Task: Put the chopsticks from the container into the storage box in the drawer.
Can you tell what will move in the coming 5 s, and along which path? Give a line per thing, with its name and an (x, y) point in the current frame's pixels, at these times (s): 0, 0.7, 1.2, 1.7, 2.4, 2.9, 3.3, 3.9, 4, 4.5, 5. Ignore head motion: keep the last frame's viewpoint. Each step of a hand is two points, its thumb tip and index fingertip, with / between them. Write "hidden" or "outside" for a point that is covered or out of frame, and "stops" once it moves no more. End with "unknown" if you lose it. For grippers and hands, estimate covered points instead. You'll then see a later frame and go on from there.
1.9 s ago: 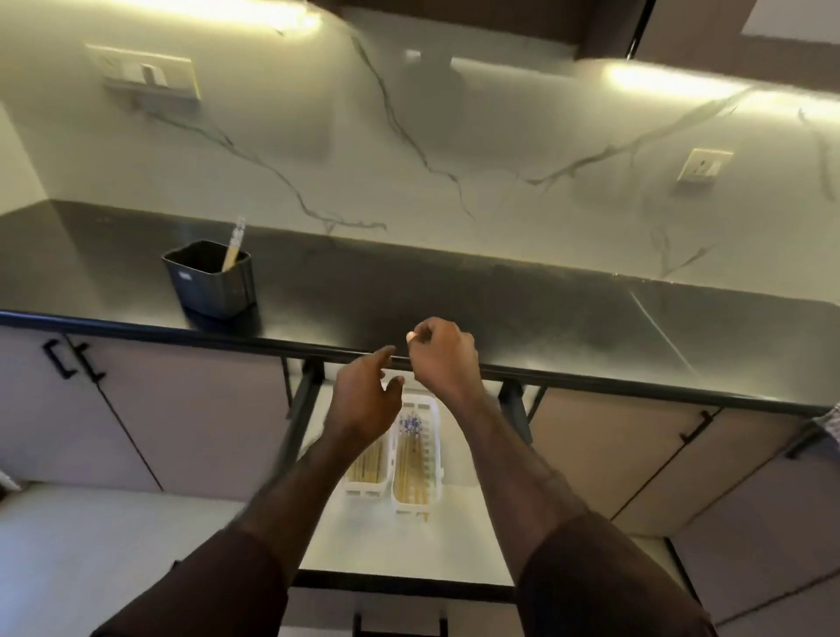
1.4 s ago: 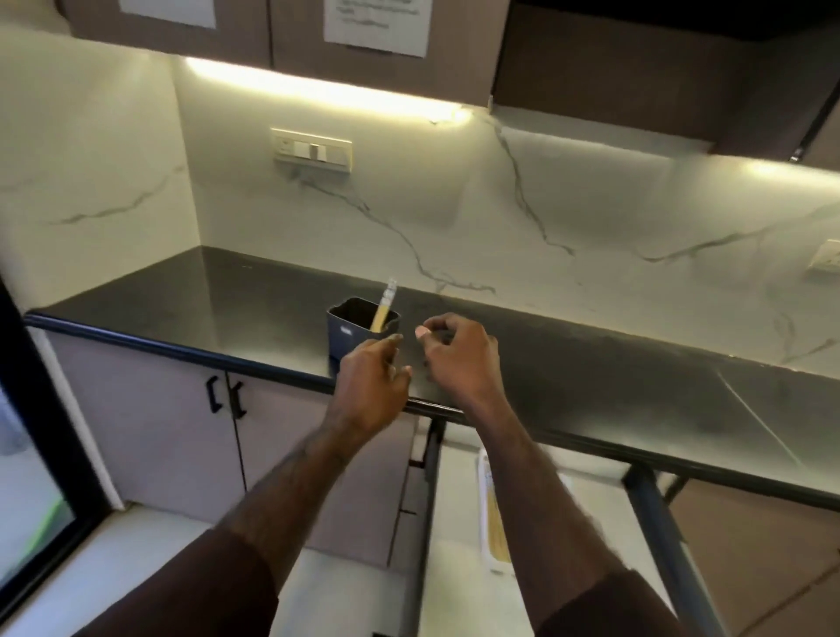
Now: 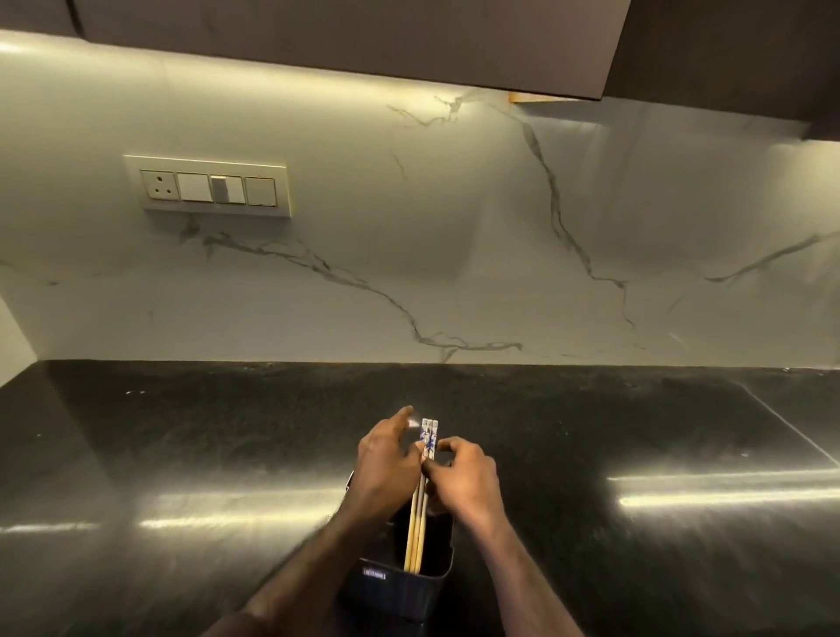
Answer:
bunch of wooden chopsticks with blue-white tops: (420, 499) (401, 475) (357, 466) outside hidden outside outside outside outside outside outside
left hand: (417, 441)/(409, 401) (419, 423)/(418, 401) (365, 363)/(359, 328) outside unknown
right hand: (419, 453)/(432, 442) (406, 440)/(400, 434) (362, 543)/(346, 533) outside unknown

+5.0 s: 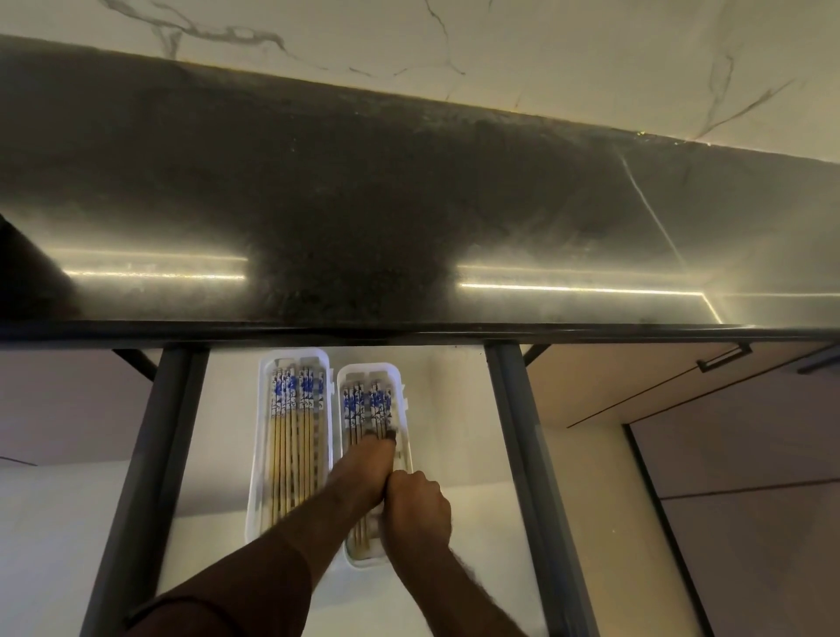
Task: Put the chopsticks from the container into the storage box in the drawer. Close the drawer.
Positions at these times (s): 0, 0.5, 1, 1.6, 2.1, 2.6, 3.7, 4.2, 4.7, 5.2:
bunch of wooden chopsticks with blue-white tops: (385, 460) (389, 460) (388, 467) (387, 469) (386, 468) (386, 466) (390, 481) hidden hidden hidden
left hand: (391, 442)/(399, 461) (393, 455)/(390, 447) (377, 483)/(385, 434) (394, 473)/(391, 427) (393, 492)/(390, 424) (391, 494)/(386, 454) (389, 489)/(387, 427) (316, 598)/(297, 519) outside outside
right hand: (386, 488)/(387, 482) (398, 486)/(399, 483) (409, 501)/(404, 488) (399, 505)/(402, 491) (397, 510)/(399, 497) (394, 501)/(400, 480) (392, 484)/(404, 450) (369, 608)/(374, 545) outside outside

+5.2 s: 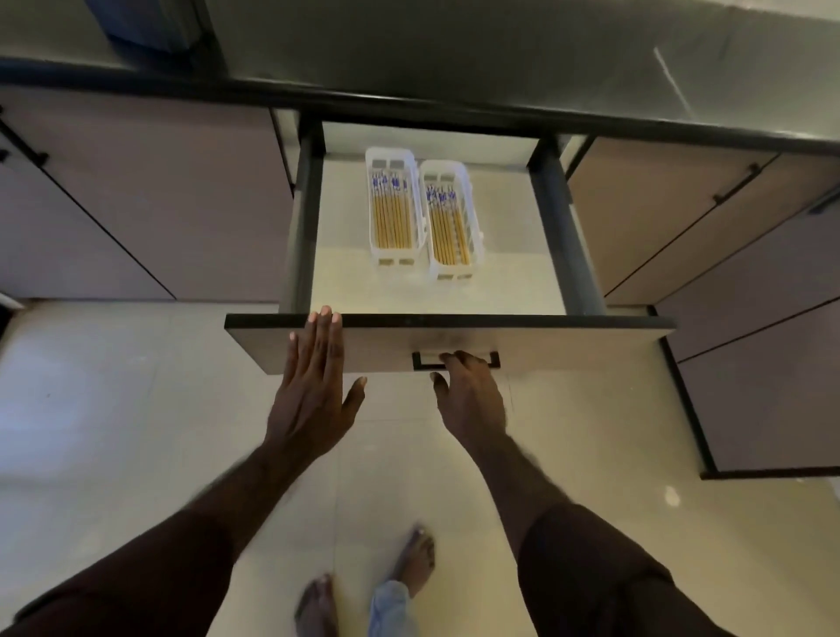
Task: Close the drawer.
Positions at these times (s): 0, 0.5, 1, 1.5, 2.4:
kitchen drawer with black handle: (444, 263) (436, 268) (432, 229) (429, 209) (421, 189)
left hand: (365, 378)/(337, 317) (368, 360)/(339, 302) (372, 294)/(342, 233) (365, 225)/(338, 166) (352, 178)/(330, 117)
right hand: (433, 376)/(442, 356) (441, 380)/(442, 358) (433, 320)/(436, 300) (426, 242)/(430, 239) (424, 173)/(425, 169)

